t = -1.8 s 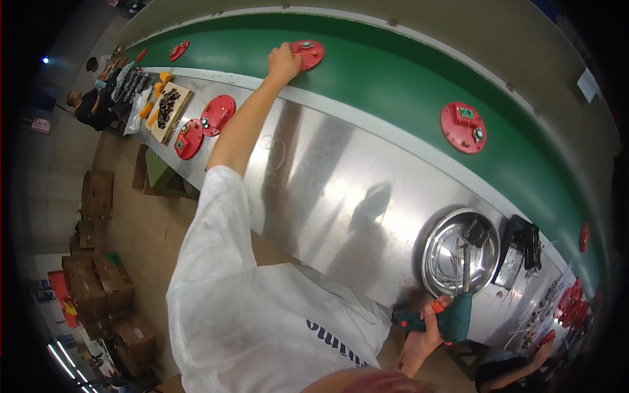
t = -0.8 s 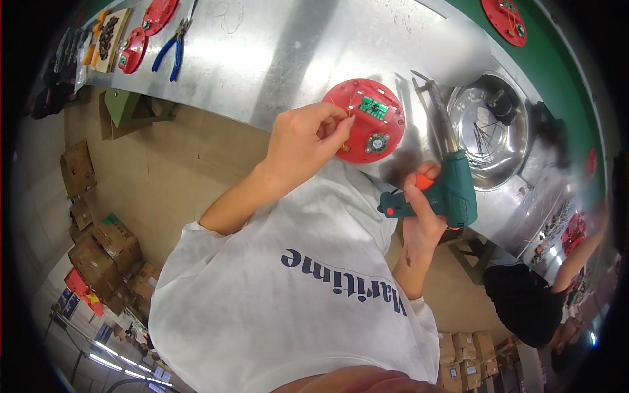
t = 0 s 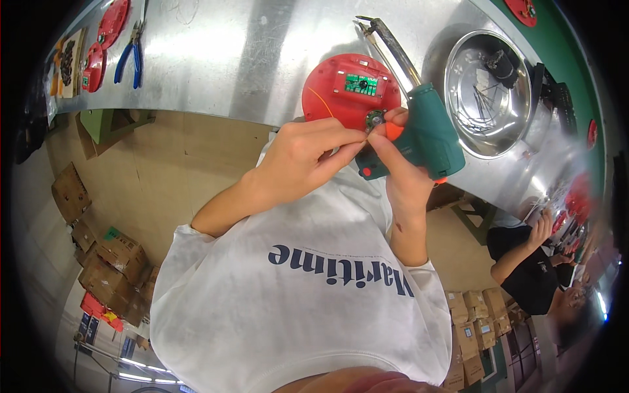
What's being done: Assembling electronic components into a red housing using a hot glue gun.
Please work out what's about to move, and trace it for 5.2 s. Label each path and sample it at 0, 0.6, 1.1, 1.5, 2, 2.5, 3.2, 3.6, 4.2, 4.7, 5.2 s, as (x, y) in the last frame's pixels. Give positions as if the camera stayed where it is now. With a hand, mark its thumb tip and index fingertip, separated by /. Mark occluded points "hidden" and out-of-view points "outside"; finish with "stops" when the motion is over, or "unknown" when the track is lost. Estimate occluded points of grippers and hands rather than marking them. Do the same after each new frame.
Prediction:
green soldering gun with orange trigger: (429, 130) (429, 128) (433, 127) (435, 131) (463, 182) (457, 184) (457, 189) (489, 206) (498, 207) (495, 210) (518, 234)
round red housing with circuit board: (350, 97) (350, 97) (350, 97) (350, 97) (356, 100) (358, 100) (359, 100) (359, 100) (356, 100) (355, 32) outside
left hand: (350, 144)/(358, 136) (355, 148)/(362, 139) (359, 144)/(366, 136) (365, 148)/(373, 141) (357, 109)/(360, 103) (357, 106)/(359, 103) (356, 105)/(357, 102) (356, 106)/(357, 104) (348, 109)/(348, 100) (347, 36)/(370, 5) (468, 88)/(465, 84)
right hand: (376, 139)/(397, 116) (375, 143)/(397, 114) (390, 136)/(400, 115) (388, 136)/(402, 118) (433, 180)/(431, 167) (421, 188)/(426, 170) (419, 189)/(426, 178) (474, 209)/(474, 183) (488, 211)/(482, 193) (487, 208)/(481, 190) (512, 216)/(510, 204)

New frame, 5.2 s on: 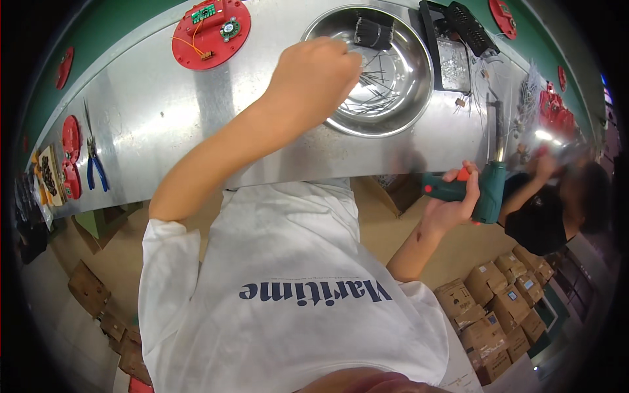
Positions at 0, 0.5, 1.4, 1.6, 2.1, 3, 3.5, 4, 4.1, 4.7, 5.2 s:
green soldering gun with orange trigger: (489, 189) (453, 174) (424, 157) (436, 158) (441, 166) (363, 155) (305, 140) (303, 142) (301, 140) (298, 133) (302, 137)
round red housing with circuit board: (64, 67) (64, 67) (64, 67) (64, 67) (102, 27) (220, 162) (224, 156) stops
left hand: (350, 75)/(345, 73) (349, 63)/(358, 58) (334, 160)/(335, 147) (191, 59)/(185, 54) (101, 28)/(86, 37) (224, 188)/(221, 169) (252, 182)/(246, 174) (262, 199)/(262, 186) (262, 194)/(259, 182) (254, 185)/(253, 177) (246, 183)/(245, 173)
right hand: (475, 173)/(467, 162) (443, 169)/(433, 160) (378, 155)/(393, 133) (393, 158)/(406, 137) (397, 164)/(414, 145) (321, 176)/(333, 151) (269, 178)/(272, 147) (265, 181)/(269, 152) (266, 180)/(270, 152) (267, 168)/(268, 147) (274, 163)/(275, 147)

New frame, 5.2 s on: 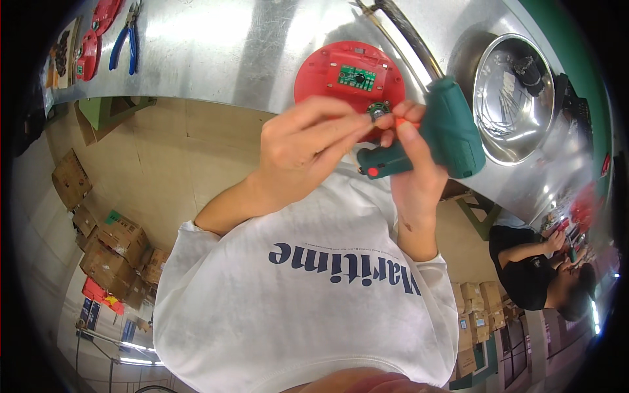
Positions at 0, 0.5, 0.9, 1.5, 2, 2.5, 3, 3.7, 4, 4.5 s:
green soldering gun with orange trigger: (450, 124) (458, 191) (457, 187) (462, 189) (497, 214) (499, 211) (496, 208) (499, 206) (495, 221) (490, 217)
round red housing with circuit board: (349, 87) (355, 91) (356, 92) (354, 92) (351, 91) (341, 93) outside hidden hidden hidden
left hand: (349, 130)/(356, 119) (348, 98)/(346, 98) (349, 96)/(347, 96) (345, 96)/(343, 96) (345, 97)/(340, 99) (325, 96)/(353, 48) outside unknown
right hand: (404, 129)/(410, 112) (418, 188)/(426, 175) (421, 187)/(425, 171) (425, 189)/(426, 172) (480, 212)/(485, 188) (485, 210)/(484, 194) (484, 204)/(481, 189) (490, 207)/(485, 193) (488, 220)/(484, 207) (485, 219)/(478, 206)

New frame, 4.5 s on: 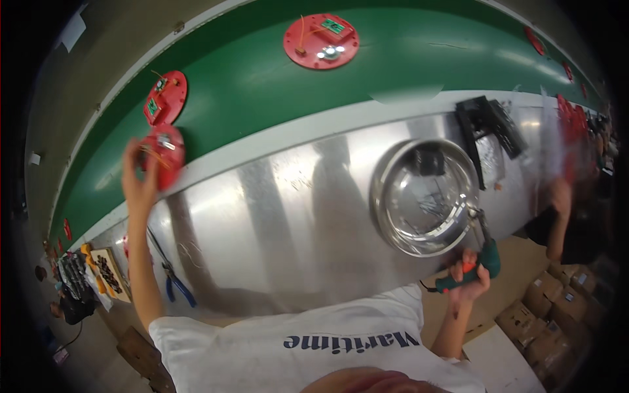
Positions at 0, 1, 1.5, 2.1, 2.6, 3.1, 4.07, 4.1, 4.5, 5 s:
green soldering gun with orange trigger: (486, 260) (484, 251) (484, 250) (485, 250) (484, 250) (472, 253) (437, 260) (436, 259) (441, 256) (395, 265)
round red housing with circuit board: (162, 157) (314, 235) (314, 235) (314, 235) (314, 235) (314, 235) (314, 235) (314, 235) (313, 234) (326, 271)
left hand: (151, 164)/(138, 146) (397, 217)/(399, 214) (400, 215)/(402, 212) (403, 210)/(403, 209) (409, 207)/(412, 207) (427, 212)/(431, 205) (382, 288)/(382, 283) (381, 288)/(380, 283) (324, 240)/(322, 234) (345, 291)/(345, 285)
right hand: (481, 266)/(472, 260) (478, 259)/(467, 252) stops

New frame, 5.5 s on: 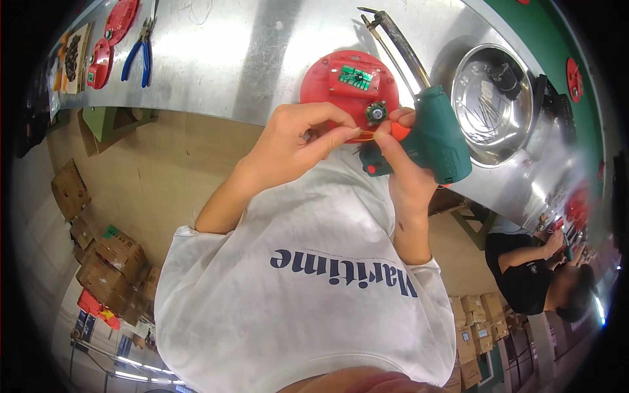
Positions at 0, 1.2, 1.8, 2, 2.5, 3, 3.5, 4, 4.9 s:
green soldering gun with orange trigger: (438, 133) (439, 126) (443, 124) (442, 122) (443, 122) (442, 118) (441, 121) (446, 175) (443, 186)
left hand: (347, 133)/(350, 130) (359, 143)/(368, 135) (367, 143)/(372, 132) (370, 144)/(373, 136) (367, 139)/(374, 128) (368, 137)/(372, 126) (352, 123)/(358, 116) (349, 100)/(348, 99) (347, 97)/(347, 99)
right hand: (377, 141)/(402, 116) (382, 136)/(404, 111) (393, 132)/(407, 112) (395, 130)/(404, 111) (394, 130)/(406, 110) (391, 127)/(405, 107) (400, 128)/(407, 110) (413, 178)/(411, 168) (406, 189)/(411, 175)

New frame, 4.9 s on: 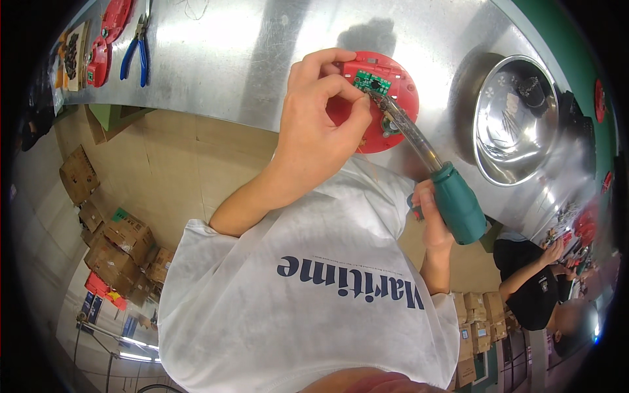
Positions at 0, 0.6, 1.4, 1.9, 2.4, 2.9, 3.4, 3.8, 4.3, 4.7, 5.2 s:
green soldering gun with orange trigger: (455, 198) (478, 218) (503, 232) (500, 226) (499, 225) (497, 225) (498, 226) (498, 226) (497, 225) (501, 226) (514, 213)
round red housing with circuit board: (370, 102) (363, 100) (354, 103) hidden hidden hidden hidden hidden hidden hidden hidden
left hand: (360, 102)/(360, 104) (358, 99)/(355, 99) (343, 94)/(364, 52) unknown
right hand: (417, 198)/(422, 184) (455, 221)/(461, 188) (495, 232)/(492, 214) (492, 227)/(489, 213) (490, 225)/(489, 208) (488, 225)/(487, 209) (490, 225)/(487, 209) (490, 224)/(488, 209) (490, 223)/(487, 208) (488, 217)/(491, 204) (474, 194)/(500, 183)

